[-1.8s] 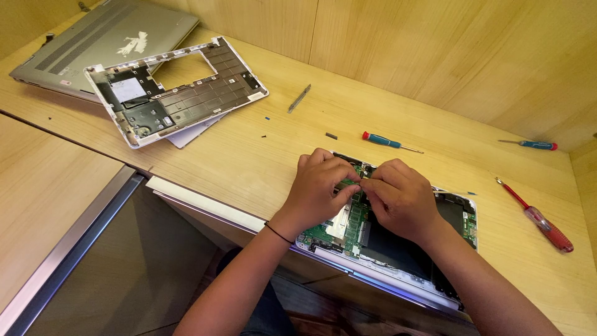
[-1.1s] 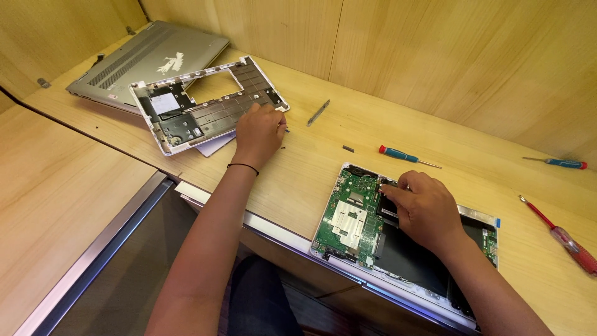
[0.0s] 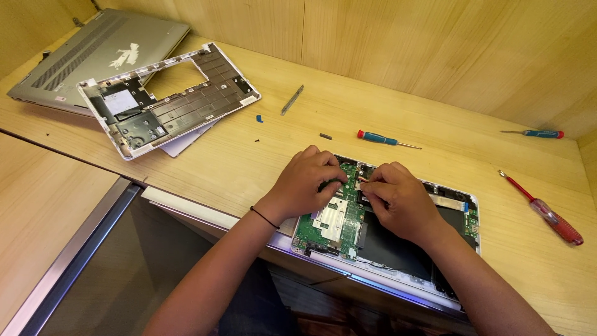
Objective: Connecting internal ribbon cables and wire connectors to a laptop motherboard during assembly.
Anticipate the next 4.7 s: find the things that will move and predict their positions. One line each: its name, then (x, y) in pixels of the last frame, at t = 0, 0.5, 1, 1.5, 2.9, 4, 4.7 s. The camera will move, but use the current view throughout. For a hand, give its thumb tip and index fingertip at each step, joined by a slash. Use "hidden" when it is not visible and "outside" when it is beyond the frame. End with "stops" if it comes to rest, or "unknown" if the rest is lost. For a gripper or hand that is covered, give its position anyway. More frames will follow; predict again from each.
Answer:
white flat ribbon cable: (437, 200) (436, 200) (439, 198) (441, 197) (434, 198) (436, 200) (418, 202)
left hand: (337, 186)/(343, 182) (340, 185)/(357, 183) (341, 184)/(358, 188) (346, 181)/(357, 189) (343, 175)/(349, 185) (341, 180)/(353, 185) (353, 188)/(361, 190)
right hand: (368, 192)/(364, 195) (368, 192)/(366, 193) (371, 192)/(374, 196) (372, 192)/(376, 196) (365, 189)/(364, 194) (366, 191)/(365, 196) (485, 211)/(482, 205)

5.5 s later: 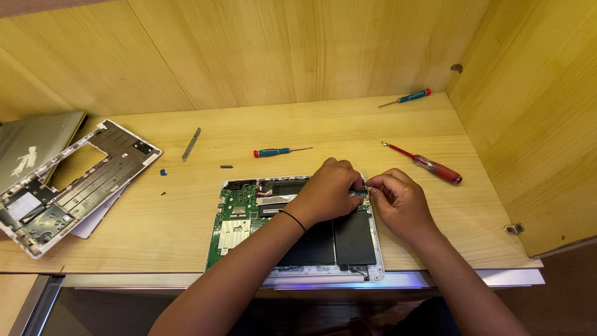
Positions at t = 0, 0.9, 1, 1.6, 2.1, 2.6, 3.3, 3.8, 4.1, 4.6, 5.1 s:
white flat ribbon cable: (291, 198) (279, 194) (278, 196) (272, 196) (275, 198) (275, 196) (278, 195) (276, 194) (278, 192) (352, 193) (346, 196)
left hand: (359, 200)/(357, 193) (344, 204)/(346, 193) (343, 203)/(345, 193) (340, 205)/(338, 198) (344, 203)/(343, 200) (344, 202)/(345, 201) (347, 202)/(350, 200) (343, 202)/(344, 202) (345, 201)/(345, 202) (344, 194)/(342, 194) (346, 192)/(347, 189)
right hand: (375, 190)/(367, 187) (373, 197)/(358, 198) (372, 195)/(357, 200) (366, 187)/(359, 200) (376, 185)/(368, 192) (375, 184)/(365, 193) stops

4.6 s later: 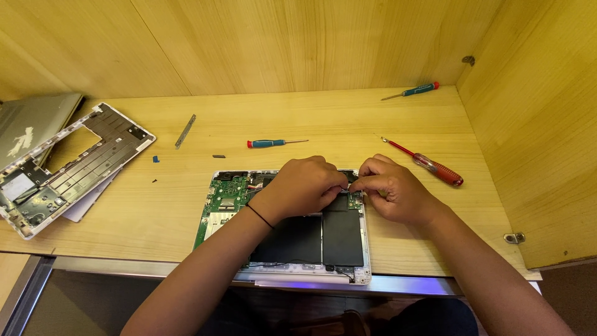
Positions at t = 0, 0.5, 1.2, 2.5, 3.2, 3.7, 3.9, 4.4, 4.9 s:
white flat ribbon cable: (343, 190) (338, 193) (275, 175) (278, 176) (281, 174) (284, 174) (276, 177) (277, 176) (278, 181)

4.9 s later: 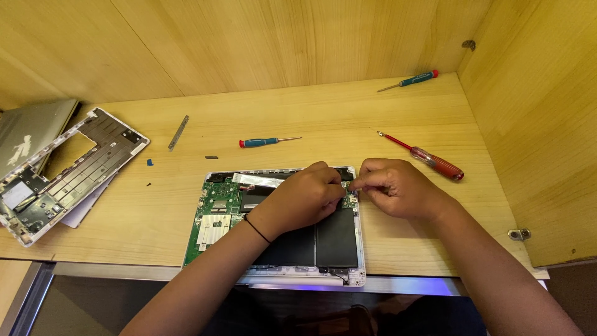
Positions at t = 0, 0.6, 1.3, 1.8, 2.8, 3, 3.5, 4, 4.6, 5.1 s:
white flat ribbon cable: (271, 182) (256, 182) (246, 187) (225, 198) (233, 210) (235, 209) (248, 209) stops
left hand: (332, 201)/(331, 201) (329, 191)/(338, 188) (328, 194)/(330, 190) (299, 207)/(299, 204) (316, 212)/(316, 209) (315, 211)/(319, 205) (325, 203)/(331, 196) (337, 192)/(334, 169) (339, 184)/(336, 165) (322, 172)/(324, 170)
right hand: (367, 189)/(353, 192) (368, 185)/(358, 188) (360, 196)/(345, 196) (352, 199)/(342, 204) (342, 197)/(344, 201) (341, 198)/(343, 201) (345, 176)/(349, 177) (363, 165)/(364, 167) (370, 167)/(371, 168) (371, 167)/(370, 168)

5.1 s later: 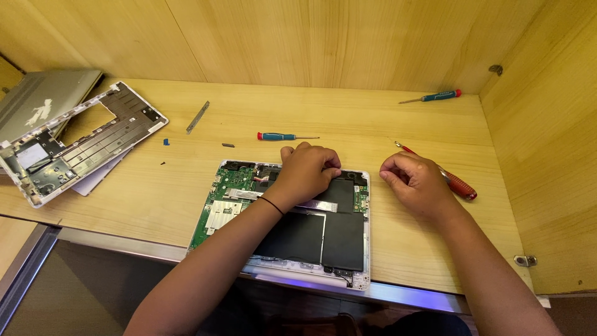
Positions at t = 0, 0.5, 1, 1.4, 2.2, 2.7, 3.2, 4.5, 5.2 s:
white flat ribbon cable: (258, 196) (258, 196) (258, 196) (258, 196) (254, 189) (261, 206) (273, 182) (270, 184) (296, 156)
small blue tape piece: hidden hidden (183, 158) (171, 146) stops
left hand: (336, 173)/(338, 171) (330, 164)/(327, 164) (183, 162)/(185, 154) (160, 146)/(165, 138) (317, 208)/(316, 206) (334, 197)/(346, 186) (343, 201)/(339, 198) (340, 203)/(336, 201) (347, 195)/(346, 191)
right hand: (385, 174)/(384, 175) (387, 174)/(386, 176) (377, 185)/(359, 183) (380, 183)/(370, 185) (387, 181)/(376, 183) (387, 180)/(378, 181) (387, 181)/(377, 183) (375, 193)/(360, 194) (374, 197)/(364, 197)

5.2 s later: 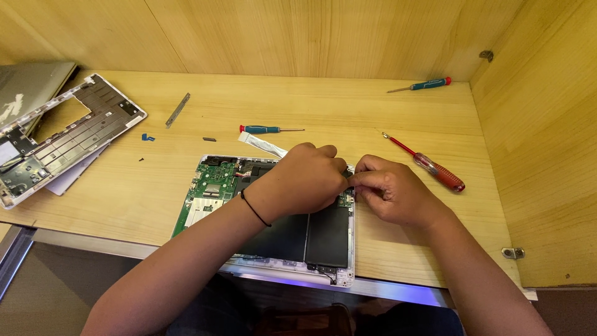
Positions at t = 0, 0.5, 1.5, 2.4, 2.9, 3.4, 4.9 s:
white flat ribbon cable: (275, 149) (273, 147) (262, 157) (261, 169) (263, 170) (264, 164) (287, 190)
left hand: (332, 189)/(331, 185) (332, 189)/(334, 181) (333, 189)/(330, 186) (329, 190)/(325, 190) (334, 192)/(331, 191) (333, 190)/(332, 191) (210, 179)/(216, 165)
right hand: (360, 190)/(349, 191) (356, 193)/(347, 193) (357, 196)/(353, 200) (361, 189)/(352, 191) (360, 191)/(349, 193) (358, 191)/(350, 193) (346, 188)/(335, 187)

